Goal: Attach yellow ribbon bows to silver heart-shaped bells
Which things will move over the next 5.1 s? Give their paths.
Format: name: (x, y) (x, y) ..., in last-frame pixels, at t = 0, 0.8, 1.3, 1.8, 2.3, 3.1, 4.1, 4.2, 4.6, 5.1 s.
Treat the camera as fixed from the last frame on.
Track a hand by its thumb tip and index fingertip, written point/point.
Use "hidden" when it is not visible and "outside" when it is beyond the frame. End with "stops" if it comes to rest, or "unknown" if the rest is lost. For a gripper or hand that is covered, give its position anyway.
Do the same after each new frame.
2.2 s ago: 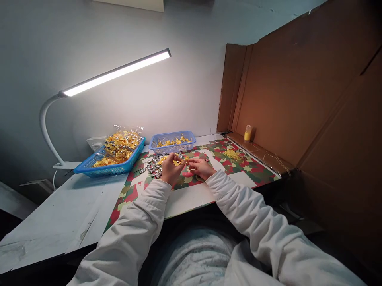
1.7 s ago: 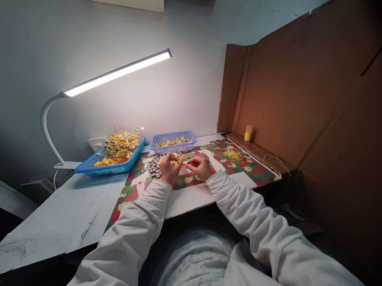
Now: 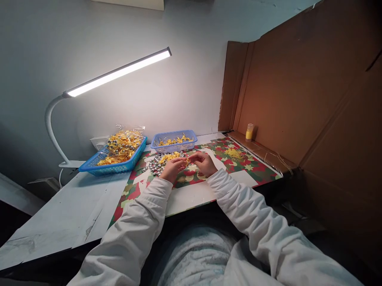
right hand: (191, 161)/(187, 160) (193, 161)/(190, 164) (193, 162)/(190, 164) (192, 162)/(190, 163) (191, 162)/(193, 166) stops

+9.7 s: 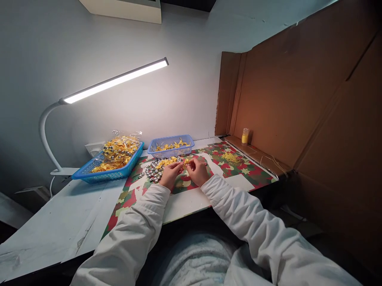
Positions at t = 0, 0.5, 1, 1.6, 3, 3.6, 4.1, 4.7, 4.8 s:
thin metal tweezers: (201, 164) (201, 165) (195, 163) (193, 165) (197, 164) (199, 164) (198, 165) stops
left hand: (185, 163)/(184, 165) (187, 165)/(186, 165) (187, 169)/(185, 166) (188, 172)/(186, 166) (189, 173)/(186, 171) (189, 174)/(186, 172) (183, 168)/(187, 165) (189, 168)/(187, 170) (188, 167)/(186, 165)
right hand: (187, 166)/(188, 166) (186, 166)/(189, 170) (192, 162)/(190, 163) (186, 169)/(186, 170) (192, 161)/(192, 163) (191, 165)/(191, 164) (188, 166)/(188, 166) (197, 167)/(200, 164) (196, 167)/(199, 165)

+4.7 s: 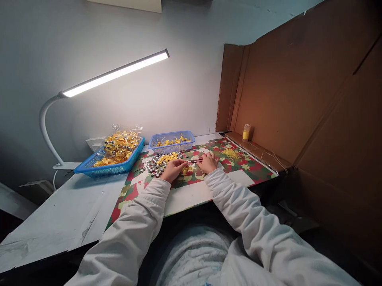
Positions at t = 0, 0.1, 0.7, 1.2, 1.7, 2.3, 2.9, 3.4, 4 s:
left hand: (190, 163)/(188, 165) (189, 163)/(187, 160) (190, 165)/(188, 162) (190, 165)/(188, 159) (191, 167)/(189, 160) stops
right hand: (197, 163)/(200, 160) (197, 162)/(200, 161) (194, 154)/(203, 163) (194, 157)/(203, 166) (192, 158)/(203, 166) (198, 155)/(202, 162) (189, 162)/(188, 162) (189, 159)/(189, 161) (191, 157)/(193, 159)

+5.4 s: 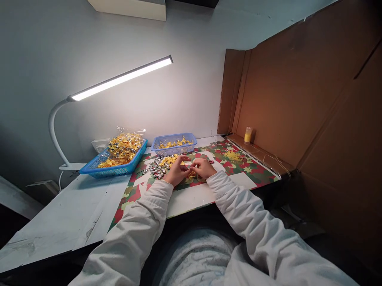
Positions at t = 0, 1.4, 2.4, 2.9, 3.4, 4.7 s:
left hand: (194, 169)/(189, 160) (190, 163)/(189, 165) (189, 163)/(189, 162) (194, 168)/(190, 169) (191, 164)/(190, 166) (188, 166)/(191, 165)

